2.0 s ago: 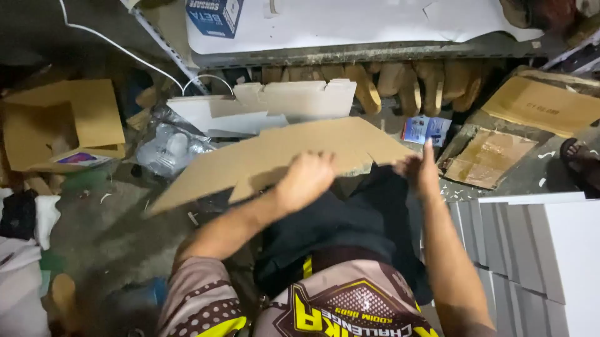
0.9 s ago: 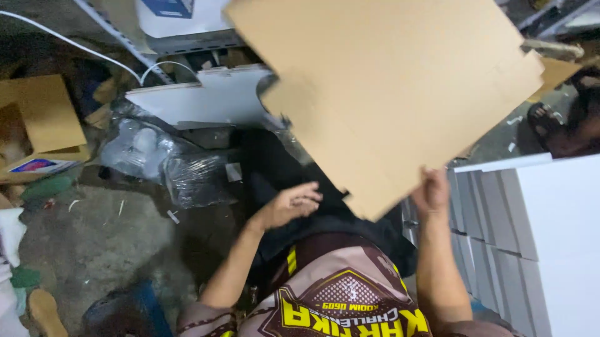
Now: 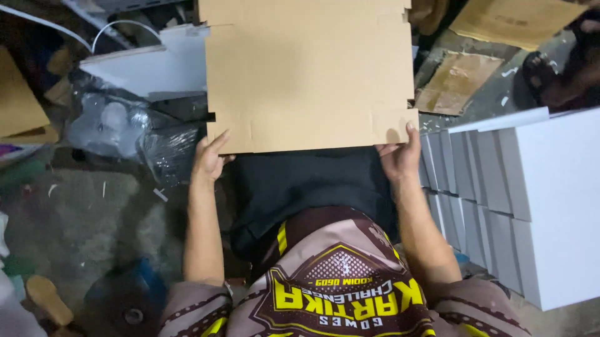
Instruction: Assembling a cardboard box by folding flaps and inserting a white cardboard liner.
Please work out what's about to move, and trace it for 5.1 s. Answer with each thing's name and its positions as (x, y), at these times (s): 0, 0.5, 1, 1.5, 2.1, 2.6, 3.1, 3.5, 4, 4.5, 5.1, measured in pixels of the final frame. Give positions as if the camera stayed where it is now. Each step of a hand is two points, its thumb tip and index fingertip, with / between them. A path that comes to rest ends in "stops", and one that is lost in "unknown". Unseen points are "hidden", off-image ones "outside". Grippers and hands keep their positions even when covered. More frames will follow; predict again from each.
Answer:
brown die-cut cardboard box blank: (309, 66) (311, 66) (315, 66) (316, 69) (314, 67) (309, 68) (305, 68) (304, 75) (302, 77) (303, 74) (309, 70)
left hand: (231, 131)/(227, 130) (249, 118)/(236, 108) (377, 139)/(385, 122) (382, 135)/(385, 131) (369, 123)/(370, 122) (195, 176)/(198, 173) (217, 140)/(220, 146) (237, 146)/(236, 147) (233, 143)/(241, 143) (238, 146)/(242, 150) (239, 145)/(239, 150)
right hand: (409, 120)/(394, 113) (391, 132)/(392, 134) (390, 131)/(389, 129) (391, 133)/(390, 131) (396, 131)/(394, 131) (408, 129)/(409, 127) (380, 120)/(388, 105) (271, 167)/(262, 149) (262, 158)/(258, 145) (253, 146)/(253, 140) (287, 126)/(285, 126)

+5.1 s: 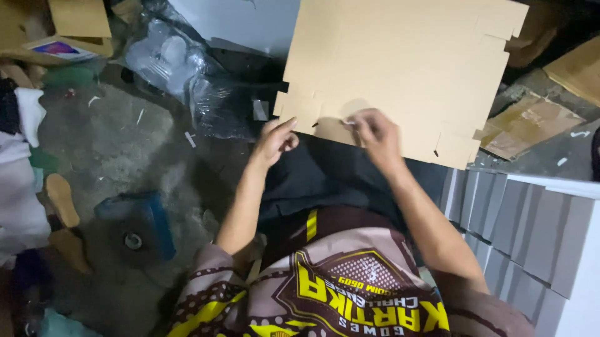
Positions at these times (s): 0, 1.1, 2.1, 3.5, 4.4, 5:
brown die-cut cardboard box blank: (396, 67) (389, 76) (395, 88) (402, 77) (396, 64) (395, 60)
left hand: (297, 121)/(294, 126) (344, 156)/(358, 118) (349, 176)/(348, 145) (370, 108)/(366, 63) (418, 111)/(420, 86) (394, 114)/(383, 77)
right hand: (359, 119)/(355, 118) (395, 159)/(397, 124) (414, 182)/(414, 160) (392, 159)/(418, 130) (410, 107)/(436, 87) (414, 105)/(436, 86)

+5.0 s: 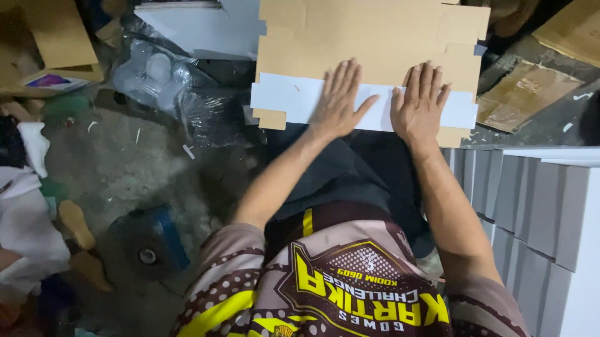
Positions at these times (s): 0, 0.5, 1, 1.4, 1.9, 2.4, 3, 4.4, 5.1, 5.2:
brown die-cut cardboard box blank: (370, 45) (372, 48) (373, 52) (378, 50) (384, 58) (374, 60) stops
left hand: (375, 101)/(360, 64) (326, 92)/(309, 61) (325, 96)/(310, 66) (307, 105)/(306, 96) (400, 126)/(403, 111) (421, 130)/(422, 127) (424, 127)/(421, 131) (427, 128)/(417, 132) (422, 134)/(437, 110) (418, 135)/(431, 113)
right hand: (396, 89)/(416, 66) (375, 102)/(388, 73) (426, 117)/(443, 93) (450, 120)/(451, 107) (439, 160)/(447, 148) (431, 150)/(446, 132) (424, 147)/(439, 127) (415, 137)/(434, 118) (419, 137)/(421, 133) (419, 138)/(422, 132)

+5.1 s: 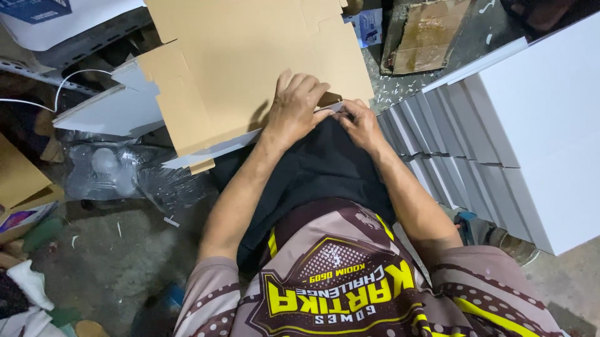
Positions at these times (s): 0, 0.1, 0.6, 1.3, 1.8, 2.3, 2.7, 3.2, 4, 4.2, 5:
brown die-cut cardboard box blank: (258, 69) (258, 69) (259, 72) (259, 73) (259, 74) (259, 73) (257, 72) (249, 72) (232, 77) (238, 75) (241, 76)
left hand: (329, 113)/(327, 88) (325, 116)/(324, 93) (322, 115)/(323, 97) (318, 115)/(317, 113) (317, 115)/(317, 112) (305, 129)/(293, 104) (293, 131)/(286, 131) (291, 133)/(283, 133) (214, 154)/(206, 151) (174, 178)/(155, 177) (216, 177)/(208, 160)
right hand: (336, 116)/(335, 111) (336, 116)/(334, 110) (337, 109)/(340, 91) (338, 106)/(337, 102) (334, 114)/(336, 101) (350, 108)/(347, 102) (308, 106)/(309, 94) (352, 81)/(347, 73) (270, 136)/(267, 127) (243, 143)/(243, 138) (240, 142)/(235, 140)

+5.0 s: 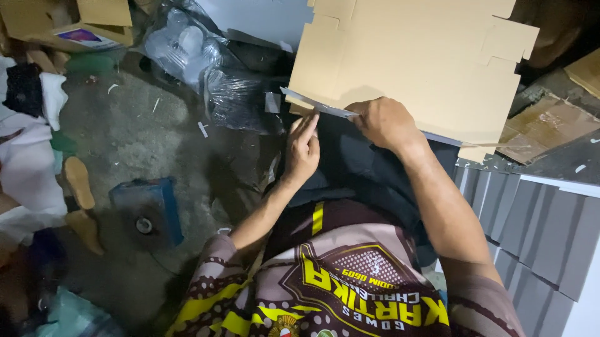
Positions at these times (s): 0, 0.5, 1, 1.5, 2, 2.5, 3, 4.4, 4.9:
brown die-cut cardboard box blank: (408, 61) (407, 61) (406, 62) (407, 63) (412, 60) (411, 61) (412, 62) (425, 57) (425, 61)
left hand: (313, 131)/(319, 113) (320, 131)/(318, 111) (331, 125)/(326, 111) (346, 119)/(349, 102) (341, 120)/(347, 113) (336, 116)/(330, 118) (335, 117)/(335, 112) (368, 109)/(375, 99) (323, 76)/(318, 89)
right hand: (358, 117)/(351, 111) (354, 117)/(348, 110) (355, 118)/(348, 114) (351, 121)/(358, 122) (364, 124)/(375, 111) (367, 123)/(371, 121) (367, 121)/(372, 122) (367, 128)/(381, 120) (378, 117)/(387, 128)

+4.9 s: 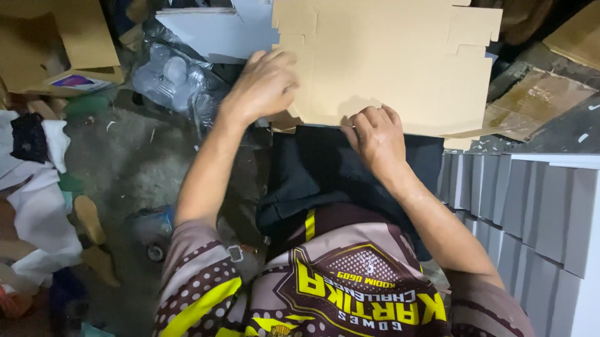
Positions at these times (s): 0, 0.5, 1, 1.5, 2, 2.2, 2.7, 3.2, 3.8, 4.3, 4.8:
brown die-cut cardboard box blank: (382, 58) (391, 52) (389, 55) (381, 77) (378, 100) (382, 101) (362, 105) (356, 107) stops
left hand: (288, 87)/(286, 99) (283, 106)/(281, 102) (312, 144)/(318, 128) (311, 177)/(315, 159) (302, 189)/(315, 179) (323, 187)/(330, 162) (428, 90)/(435, 68) (434, 83)/(441, 63) (433, 86)/(443, 68) (436, 86)/(443, 69) (440, 74)/(448, 60)
right hand: (347, 118)/(357, 127) (348, 127)/(354, 122) (451, 133)/(454, 138) (411, 191)/(421, 169) (417, 211)/(409, 198) (434, 199)/(431, 181) (499, 38)/(516, 39) (491, 61)/(468, 61) (489, 65)/(468, 59) (487, 70)/(467, 64) (493, 70)/(474, 65)

